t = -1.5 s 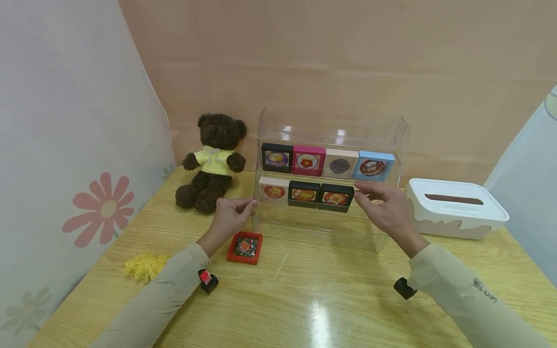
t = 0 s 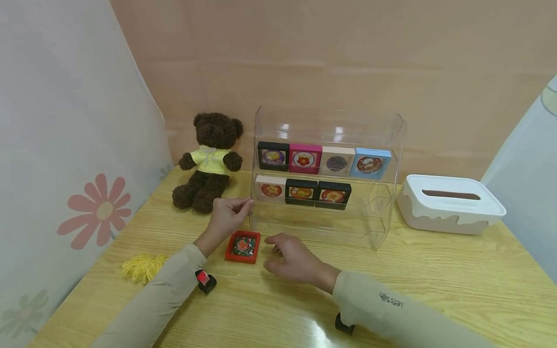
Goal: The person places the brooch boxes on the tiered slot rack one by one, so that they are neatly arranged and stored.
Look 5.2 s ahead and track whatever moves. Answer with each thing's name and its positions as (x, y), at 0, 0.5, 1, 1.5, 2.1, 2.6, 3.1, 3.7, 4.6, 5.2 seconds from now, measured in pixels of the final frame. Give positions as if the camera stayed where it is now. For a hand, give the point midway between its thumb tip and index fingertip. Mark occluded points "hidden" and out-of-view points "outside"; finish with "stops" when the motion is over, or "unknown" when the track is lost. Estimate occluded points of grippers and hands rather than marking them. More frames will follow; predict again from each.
red brooch box: (243, 246) (243, 246) (243, 247) (245, 253) (251, 263) (255, 276) (278, 275) (321, 251) (367, 208) (381, 186)
right hand: (268, 255) (258, 248) (255, 251) (256, 255) (263, 268) (270, 275) (295, 274) (343, 253) (395, 206) (413, 181)

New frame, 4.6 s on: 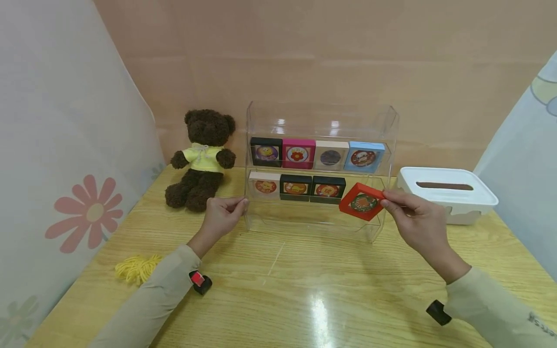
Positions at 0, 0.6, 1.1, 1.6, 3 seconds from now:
red brooch box: (362, 202) (375, 179) (374, 172) (368, 179) (357, 192)
right hand: (390, 200) (407, 174) (404, 164) (391, 170) (381, 187)

